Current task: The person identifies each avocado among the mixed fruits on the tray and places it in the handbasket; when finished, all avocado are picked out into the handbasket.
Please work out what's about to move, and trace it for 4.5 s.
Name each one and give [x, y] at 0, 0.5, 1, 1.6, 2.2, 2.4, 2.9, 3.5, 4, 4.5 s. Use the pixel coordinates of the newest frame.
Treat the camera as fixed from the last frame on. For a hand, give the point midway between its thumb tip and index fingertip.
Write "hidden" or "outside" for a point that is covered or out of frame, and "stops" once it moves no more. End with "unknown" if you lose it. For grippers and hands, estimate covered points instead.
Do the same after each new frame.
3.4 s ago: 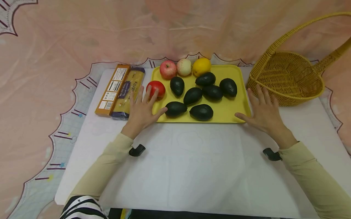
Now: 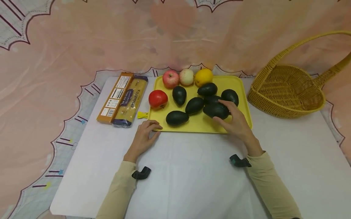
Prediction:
dark green avocado: [216, 110] [237, 101] [262, 94] [280, 86] [270, 91] [270, 92] [268, 95] stops
right hand: [213, 111] [233, 101] [259, 93] [277, 84] [267, 88] [264, 89] [270, 88] [252, 94] [233, 94] [227, 96]

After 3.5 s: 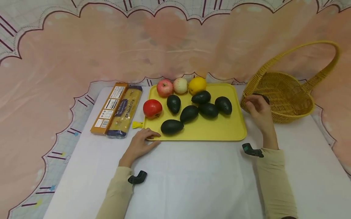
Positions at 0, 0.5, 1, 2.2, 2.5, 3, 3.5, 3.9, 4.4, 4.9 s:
dark green avocado: [223, 105] [223, 105] [222, 105] [237, 97] [243, 95] [253, 93] [266, 93] [273, 94] [278, 96] [276, 98]
right hand: [243, 100] [226, 101] [221, 103] [238, 95] [243, 94] [254, 93] [266, 92] [273, 94] [280, 95] [276, 95]

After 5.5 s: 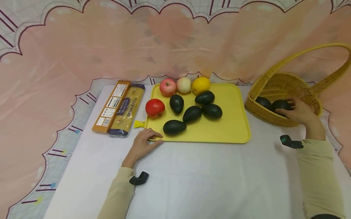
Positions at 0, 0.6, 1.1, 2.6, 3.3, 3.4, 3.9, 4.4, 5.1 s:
dark green avocado: [212, 111] [212, 111] [212, 111] [213, 112] [224, 105] [226, 104] [237, 100] [247, 99] [261, 99]
right hand: [277, 103] [275, 98] [251, 101] [210, 110] [221, 104] [223, 103] [235, 99] [246, 98] [260, 100]

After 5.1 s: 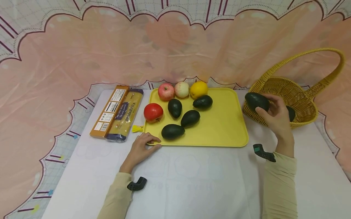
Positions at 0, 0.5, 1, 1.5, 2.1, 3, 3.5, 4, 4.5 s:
dark green avocado: [257, 102] [271, 100] [276, 101] [276, 96] [268, 92] [262, 92] stops
right hand: [256, 103] [268, 101] [274, 100] [276, 94] [267, 88] [261, 91] [262, 90] [258, 93] [241, 102]

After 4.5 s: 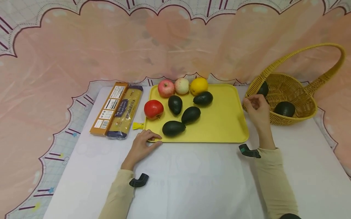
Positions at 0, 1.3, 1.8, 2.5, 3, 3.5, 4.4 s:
dark green avocado: [173, 128] [173, 128] [170, 132] [178, 126] [190, 119] [204, 112] [238, 97]
right hand: [242, 99] [172, 124] [164, 132] [170, 126] [183, 119] [200, 110] [237, 95]

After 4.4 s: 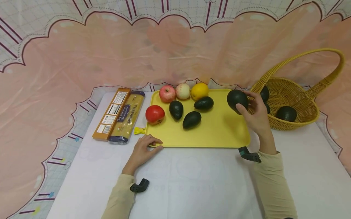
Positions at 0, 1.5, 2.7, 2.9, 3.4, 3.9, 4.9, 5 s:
dark green avocado: [237, 101] [277, 100] [281, 106] [279, 107] [277, 109] stops
right hand: [237, 99] [276, 98] [278, 101] [276, 102] [275, 104] [274, 102] [236, 109] [231, 110]

